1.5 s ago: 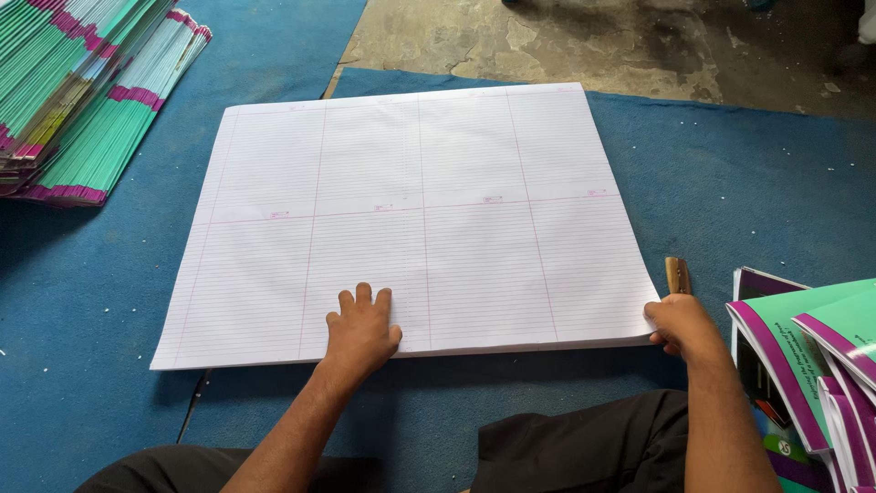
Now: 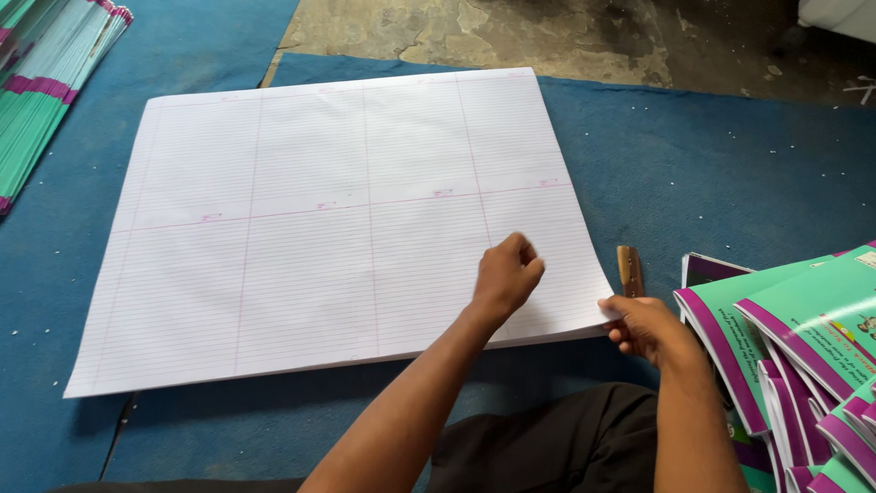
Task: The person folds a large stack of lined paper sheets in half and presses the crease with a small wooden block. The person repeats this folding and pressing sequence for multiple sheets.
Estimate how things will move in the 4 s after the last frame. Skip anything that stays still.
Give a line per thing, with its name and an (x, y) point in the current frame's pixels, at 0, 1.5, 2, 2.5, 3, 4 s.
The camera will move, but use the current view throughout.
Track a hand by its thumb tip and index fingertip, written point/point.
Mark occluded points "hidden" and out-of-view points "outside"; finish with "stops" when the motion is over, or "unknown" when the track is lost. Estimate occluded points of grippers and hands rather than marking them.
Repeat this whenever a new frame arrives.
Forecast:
left hand: (536, 263)/(531, 264) (489, 165)/(503, 180) (482, 157)/(505, 172) (544, 165)/(516, 167) (535, 162)/(515, 168) (549, 176)/(518, 167)
right hand: (606, 303)/(609, 318) (580, 325)/(611, 337) stops

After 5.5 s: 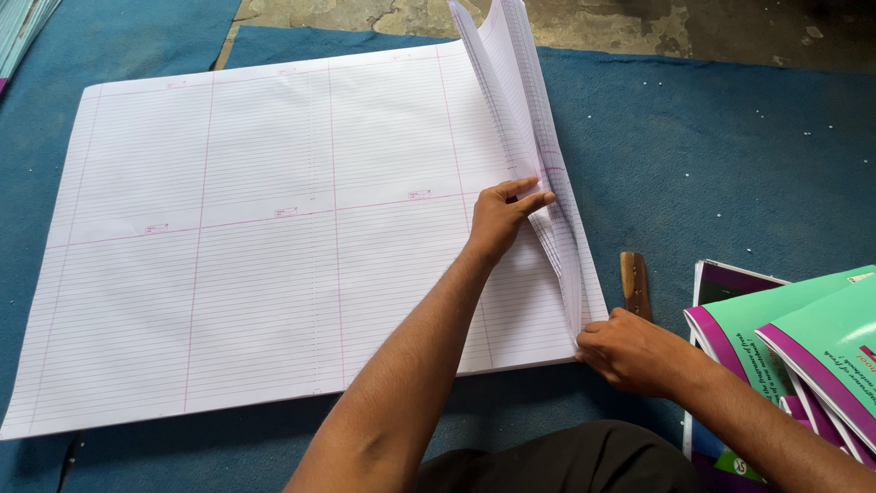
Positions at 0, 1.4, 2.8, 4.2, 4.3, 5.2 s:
left hand: (554, 196)/(539, 183) (557, 198)/(543, 185) (555, 197)/(547, 194) (537, 175)/(516, 153) (532, 171)/(512, 153) (509, 187)/(506, 198)
right hand: (579, 361)/(601, 368) (577, 360)/(601, 366) (577, 362)/(600, 366) (576, 203)/(571, 213) (578, 212)/(574, 219) (494, 209)/(517, 228)

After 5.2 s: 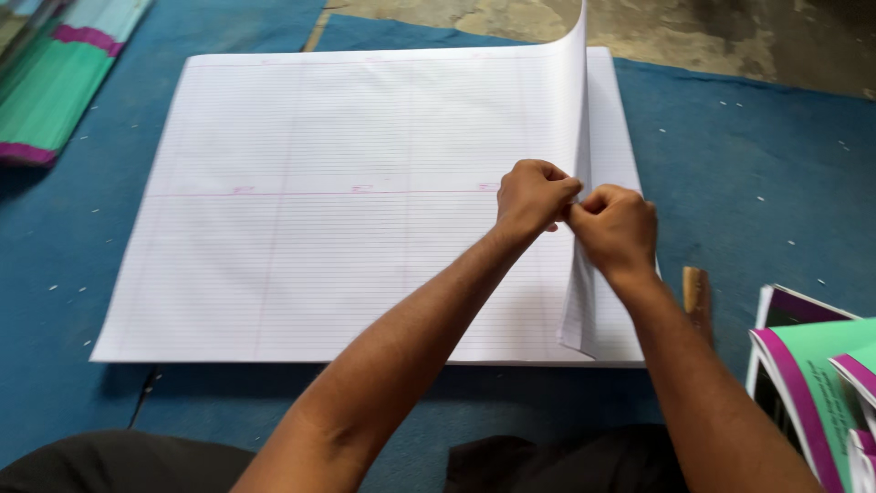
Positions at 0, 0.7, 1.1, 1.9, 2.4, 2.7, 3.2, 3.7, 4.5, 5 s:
bunch of lined paper sheets: (390, 199) (406, 195) (339, 196) (288, 200) (275, 206) (278, 205) (277, 206) (284, 202) (268, 214) (263, 214)
left hand: (577, 182)/(571, 193) (379, 200)/(376, 203) (274, 210)/(271, 216) (175, 220)/(164, 223) (160, 223)/(152, 226) (161, 223)/(155, 222) (153, 219)/(150, 218) (195, 199)/(192, 195) (319, 251)/(324, 192) (317, 253)/(322, 194)
right hand: (559, 202)/(579, 222) (448, 211)/(468, 180) (397, 215)/(438, 171) (341, 209)/(374, 162) (348, 197)/(373, 162) (350, 197)/(378, 161) (353, 206)/(376, 165) (353, 209)/(373, 172) (358, 204)/(379, 169) (524, 218)/(536, 195)

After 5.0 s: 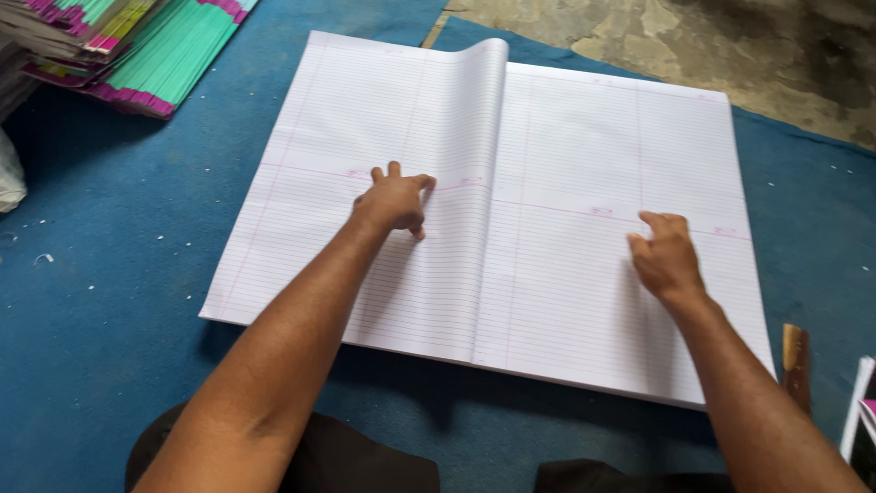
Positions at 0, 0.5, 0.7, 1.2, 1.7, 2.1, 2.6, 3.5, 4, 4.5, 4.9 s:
small wooden block: (797, 367) (797, 367) (802, 380) (818, 305) (535, 228) (459, 255) (476, 224) (495, 64) (501, 52) (492, 93) (488, 161)
right hand: (631, 234)/(644, 213) (799, 323)/(825, 334) (800, 351)/(824, 376) (800, 298)/(824, 295) (542, 231)/(522, 199) (469, 268)/(449, 237) (486, 240)/(466, 219) (508, 90)/(509, 61) (513, 79)/(521, 54) (504, 118)/(497, 93) (500, 179)/(485, 156)

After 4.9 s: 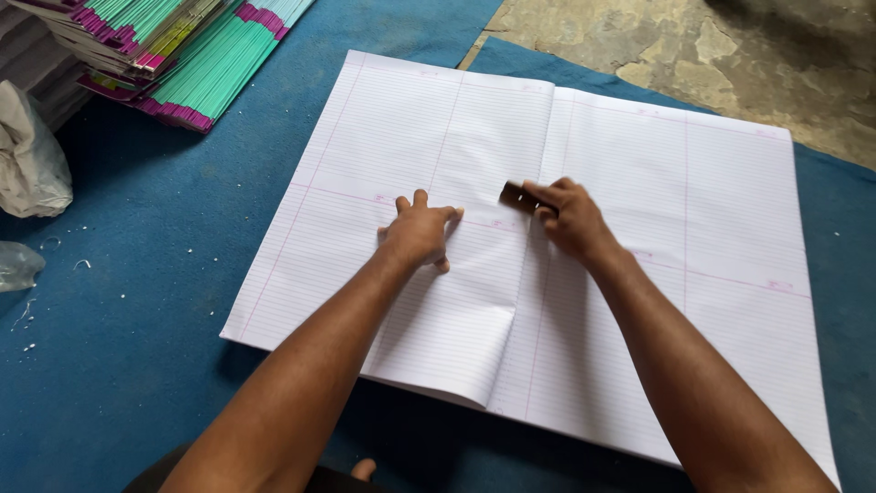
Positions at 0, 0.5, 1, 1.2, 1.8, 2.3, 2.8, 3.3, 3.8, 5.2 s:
bunch of lined paper sheets: (408, 216) (405, 221) (409, 217) (409, 218) (411, 222) (408, 224) (436, 227) (493, 239) (468, 235) (429, 226)
small wooden block: (531, 204) (515, 337) (517, 396) (535, 351) (663, 302) (672, 325) stops
left hand: (449, 270)/(463, 212) (449, 271)/(463, 213) (451, 271)/(451, 214) (453, 270)/(442, 220) (417, 280)/(402, 242) (421, 288)/(400, 244) (388, 248)/(379, 228) (367, 244)/(360, 239) (362, 232)/(365, 231) (369, 233)/(360, 233)
right hand: (538, 212)/(524, 187) (530, 343)/(502, 326) (537, 400)/(500, 382) (549, 367)/(524, 337) (656, 316)/(664, 295) (503, 264)/(540, 261) (549, 255)/(545, 257) (611, 279)/(612, 274) (534, 261)/(536, 235) (424, 260)/(455, 211)

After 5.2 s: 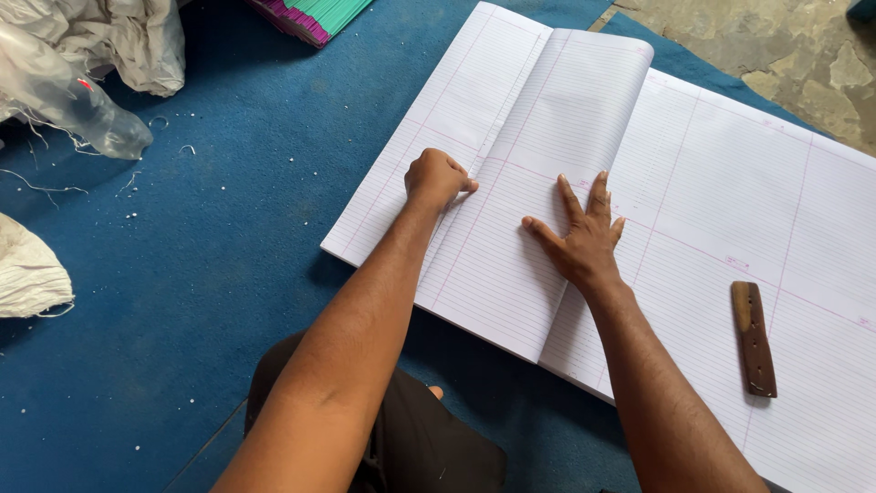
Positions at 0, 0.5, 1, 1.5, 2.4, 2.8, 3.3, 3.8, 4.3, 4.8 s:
small wooden block: (753, 340) (753, 340) (753, 340) (753, 340) (753, 340) (753, 340) (753, 340) (753, 340) (753, 340) (677, 261)
left hand: (475, 185)/(465, 183) (468, 183)/(464, 181) (467, 181)/(463, 179) (465, 183)/(459, 184) (467, 183)/(461, 184) (473, 185)/(487, 176) (500, 228)/(511, 180) (508, 243)/(533, 183) (520, 246)/(530, 181) (520, 247)/(538, 174)
right hand: (525, 223)/(561, 184) (515, 227)/(553, 185) (510, 227)/(553, 184) (508, 230)/(549, 185) (508, 230)/(554, 184) (509, 230)/(554, 186) (509, 233)/(554, 187) (629, 244)/(641, 221) (733, 345)/(765, 339) (679, 277)/(677, 264)

